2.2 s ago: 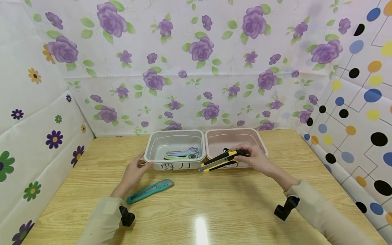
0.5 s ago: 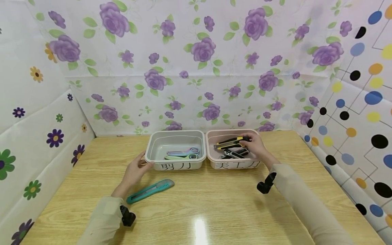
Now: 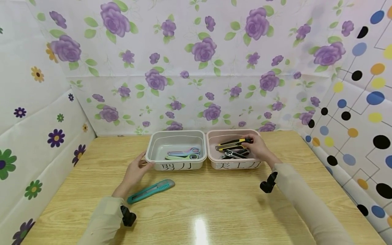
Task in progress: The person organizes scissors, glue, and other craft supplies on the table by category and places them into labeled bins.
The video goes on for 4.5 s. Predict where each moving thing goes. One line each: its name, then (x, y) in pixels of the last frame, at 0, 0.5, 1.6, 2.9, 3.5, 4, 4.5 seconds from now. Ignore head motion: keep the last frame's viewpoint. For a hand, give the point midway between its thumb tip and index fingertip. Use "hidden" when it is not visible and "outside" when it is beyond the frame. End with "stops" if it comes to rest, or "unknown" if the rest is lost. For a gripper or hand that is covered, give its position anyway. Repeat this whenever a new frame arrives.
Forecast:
right hand: (238, 140) (241, 139) (216, 147) (164, 179) (160, 182) (162, 186) (164, 185)

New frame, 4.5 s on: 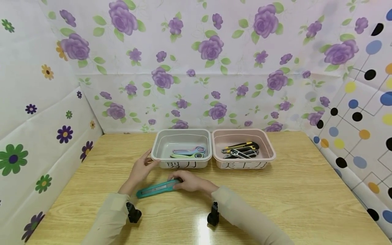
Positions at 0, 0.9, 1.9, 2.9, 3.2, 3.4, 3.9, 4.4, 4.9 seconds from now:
teal utility knife: (160, 188) (178, 188) (206, 179) (226, 164) (231, 156) (235, 151) (243, 147) (242, 150) (240, 150)
right hand: (169, 183) (186, 180) (212, 170) (232, 156) (238, 150) (242, 145) (249, 141) (247, 144) (245, 144)

